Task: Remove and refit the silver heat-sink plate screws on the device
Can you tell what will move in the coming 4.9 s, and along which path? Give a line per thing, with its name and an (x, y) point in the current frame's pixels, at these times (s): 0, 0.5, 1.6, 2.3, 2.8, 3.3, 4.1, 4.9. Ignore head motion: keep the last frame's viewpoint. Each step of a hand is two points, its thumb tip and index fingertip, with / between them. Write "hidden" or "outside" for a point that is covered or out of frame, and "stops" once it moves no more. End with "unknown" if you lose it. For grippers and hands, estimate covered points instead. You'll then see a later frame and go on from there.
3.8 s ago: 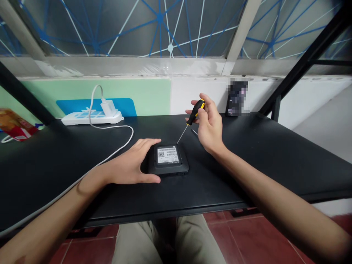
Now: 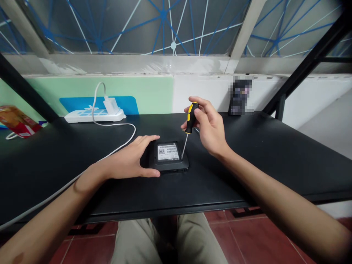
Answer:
yellow and black screwdriver: (190, 126) (191, 127) (192, 127) (191, 127) (191, 127) (193, 126) (180, 129) (177, 131)
right hand: (194, 108)/(189, 100) (196, 106)/(190, 101) (192, 109)/(191, 104) (195, 107)/(191, 99) (192, 108)/(191, 102) (191, 109)/(194, 100) (180, 116)/(189, 106) (184, 116)/(184, 107)

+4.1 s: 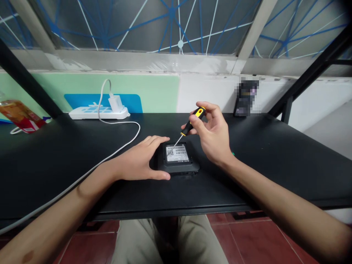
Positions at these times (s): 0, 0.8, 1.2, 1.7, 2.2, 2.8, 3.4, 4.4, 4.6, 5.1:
yellow and black screwdriver: hidden hidden hidden hidden hidden hidden (199, 123) (199, 139) (200, 137) (208, 133)
left hand: (169, 177)/(169, 140) (170, 178)/(168, 139) (170, 178)/(169, 139) (170, 178)/(169, 140) (171, 178)/(170, 140) (170, 178)/(170, 140) (170, 177)/(169, 140) (163, 174)/(165, 140) stops
right hand: (189, 116)/(197, 106) (193, 116)/(192, 107) (191, 116)/(191, 107) (191, 117)/(189, 106) (190, 117)/(189, 107) (192, 117)/(189, 105) (205, 105)/(205, 99) (186, 135)/(188, 134) (185, 135)/(189, 133) (197, 126)/(195, 126)

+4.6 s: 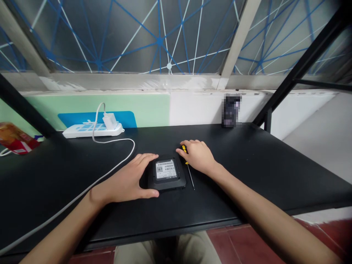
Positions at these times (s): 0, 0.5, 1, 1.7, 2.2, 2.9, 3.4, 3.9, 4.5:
yellow and black screwdriver: (186, 161) (199, 163) stops
green and black screwdriver: hidden hidden (207, 157) hidden hidden (208, 156) (219, 148) (217, 160) (215, 159)
right hand: (178, 149)/(182, 146) (188, 140)/(187, 140) (201, 138)/(202, 140) (190, 149)/(195, 147) (190, 148)/(195, 146) (211, 163)/(212, 159) (226, 153)/(226, 147) (227, 150)/(224, 143) (226, 151)/(224, 144)

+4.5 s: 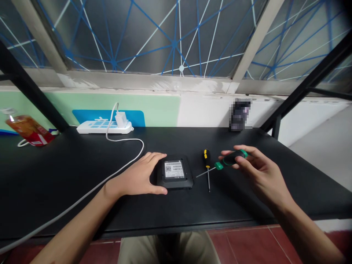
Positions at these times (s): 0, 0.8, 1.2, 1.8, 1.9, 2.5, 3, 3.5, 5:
green and black screwdriver: (223, 163) (214, 159) (213, 161) (212, 163) (212, 163) (215, 171) (215, 173) (213, 170) (218, 171)
right hand: (235, 157)/(233, 149) (227, 156)/(218, 139) (225, 161)/(214, 147) (222, 166)/(210, 155) (222, 165)/(211, 155) (230, 175)/(218, 163) (230, 181)/(215, 165) (227, 175)/(219, 160) (224, 181)/(223, 155)

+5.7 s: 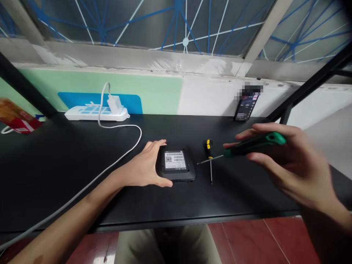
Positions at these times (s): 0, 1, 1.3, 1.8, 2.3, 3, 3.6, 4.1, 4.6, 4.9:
green and black screwdriver: (237, 150) (224, 144) (222, 144) (220, 142) (226, 149) (219, 144) (216, 141) (224, 145) (238, 153) (234, 154)
right hand: (247, 156)/(257, 128) (230, 146)/(235, 132) (228, 146)/(233, 134) (226, 146)/(228, 133) (232, 153)/(228, 145) (225, 148)/(216, 144) (222, 145)/(213, 141) (227, 151)/(221, 142) (241, 160)/(246, 155) (232, 158)/(239, 156)

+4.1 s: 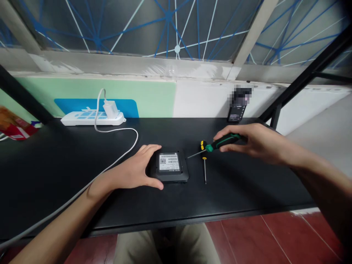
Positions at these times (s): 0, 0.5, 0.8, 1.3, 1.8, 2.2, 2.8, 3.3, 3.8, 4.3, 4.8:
green and black screwdriver: (215, 145) (230, 152) (227, 154) stops
right hand: (218, 151)/(213, 143) (232, 159)/(238, 154) (226, 158)/(232, 156) (216, 152)/(221, 149) (175, 146)/(178, 148) (169, 140)/(178, 147) (171, 136)/(177, 152) (173, 138)/(177, 150) (171, 144)/(174, 148) (177, 186)/(168, 147) (178, 187)/(169, 142)

